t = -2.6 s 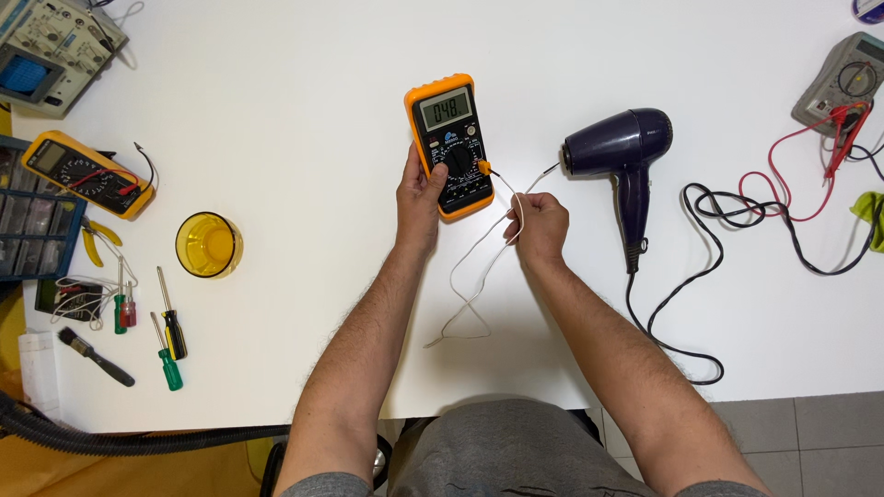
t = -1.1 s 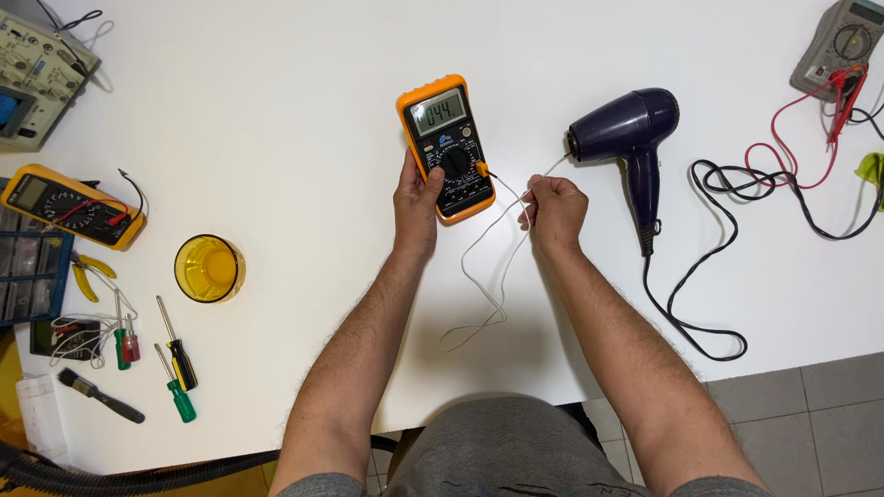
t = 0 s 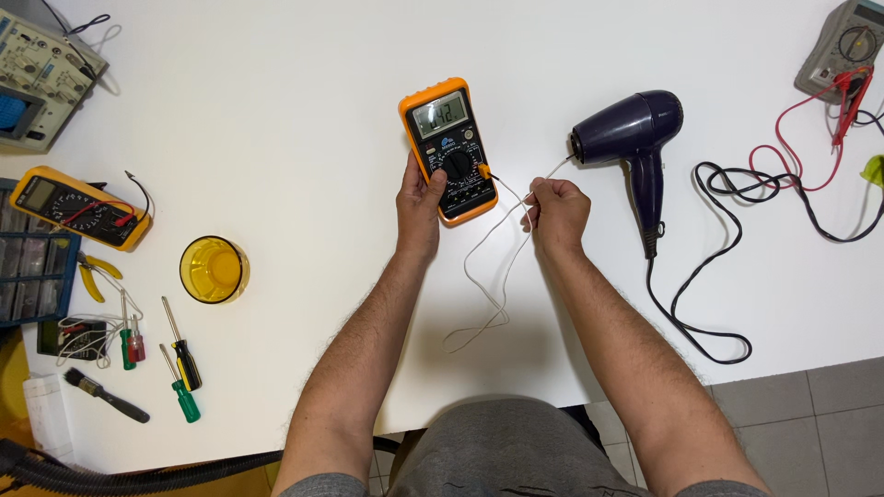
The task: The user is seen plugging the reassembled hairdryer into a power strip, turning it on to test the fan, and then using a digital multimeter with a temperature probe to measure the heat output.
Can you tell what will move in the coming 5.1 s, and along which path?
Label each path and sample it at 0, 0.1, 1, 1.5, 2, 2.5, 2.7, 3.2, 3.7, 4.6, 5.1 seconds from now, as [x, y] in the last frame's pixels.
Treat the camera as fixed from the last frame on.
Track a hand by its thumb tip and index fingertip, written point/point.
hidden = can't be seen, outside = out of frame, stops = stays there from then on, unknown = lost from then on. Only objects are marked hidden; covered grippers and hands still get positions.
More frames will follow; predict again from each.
orange and black digital multimeter: [447, 152] [447, 151] [448, 152] [447, 152] [443, 154] [412, 168] [392, 176] [360, 188] [348, 197] [450, 220] [484, 214]
white wire temperature probe: [511, 261] [511, 261] [512, 262] [511, 262] [510, 262] [471, 253] [464, 266] [465, 287] [446, 306] [472, 314] [533, 328]
left hand: [446, 163]/[417, 138] [446, 163]/[416, 137] [445, 164]/[415, 138] [444, 165]/[415, 139] [439, 167]/[412, 142] [404, 177]/[386, 157] [383, 184]/[369, 167] [347, 192]/[338, 179] [333, 197]/[328, 187] [440, 225]/[425, 211] [481, 227]/[454, 218]
right hand: [536, 183]/[534, 188] [536, 183]/[534, 187] [536, 185]/[534, 189] [535, 185]/[534, 189] [535, 184]/[533, 188] [533, 187]/[530, 191] [530, 189]/[528, 192] [517, 201]/[516, 205] [483, 227]/[482, 231] [508, 239]/[500, 237] [551, 248]/[539, 243]

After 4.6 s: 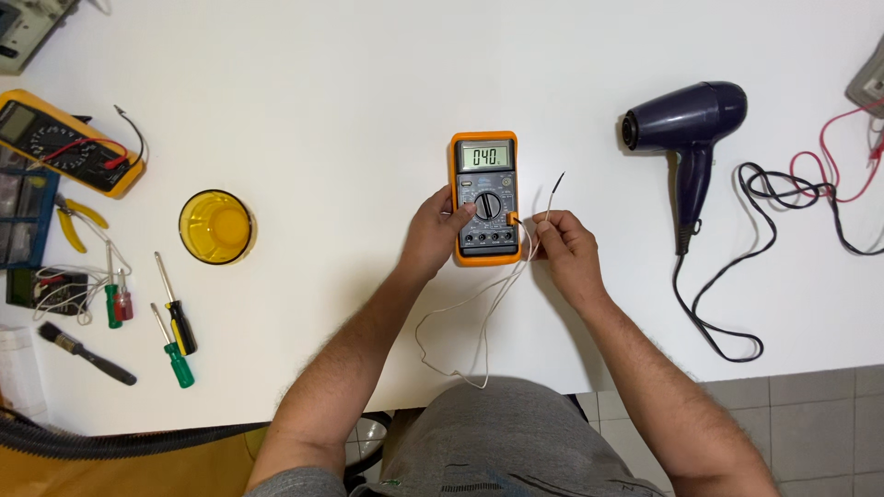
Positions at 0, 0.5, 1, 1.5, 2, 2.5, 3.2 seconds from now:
orange and black digital multimeter: [485, 197] [522, 195] [523, 194] [520, 194] [522, 194] [525, 194] [438, 193]
white wire temperature probe: [497, 297] [558, 315] [588, 319] [587, 313] [590, 309] [590, 307] [535, 307]
left hand: [477, 203]/[456, 185] [521, 208]/[486, 195] [501, 197]/[482, 195] [498, 189]/[488, 189] [498, 186]/[485, 190] [535, 228]/[491, 203] [448, 231]/[411, 200]
right hand: [543, 223]/[534, 220] [586, 236]/[572, 230] [588, 243]/[581, 237] [567, 243]/[565, 227] [563, 243]/[562, 225] [566, 244]/[560, 222] [521, 231]/[511, 230]

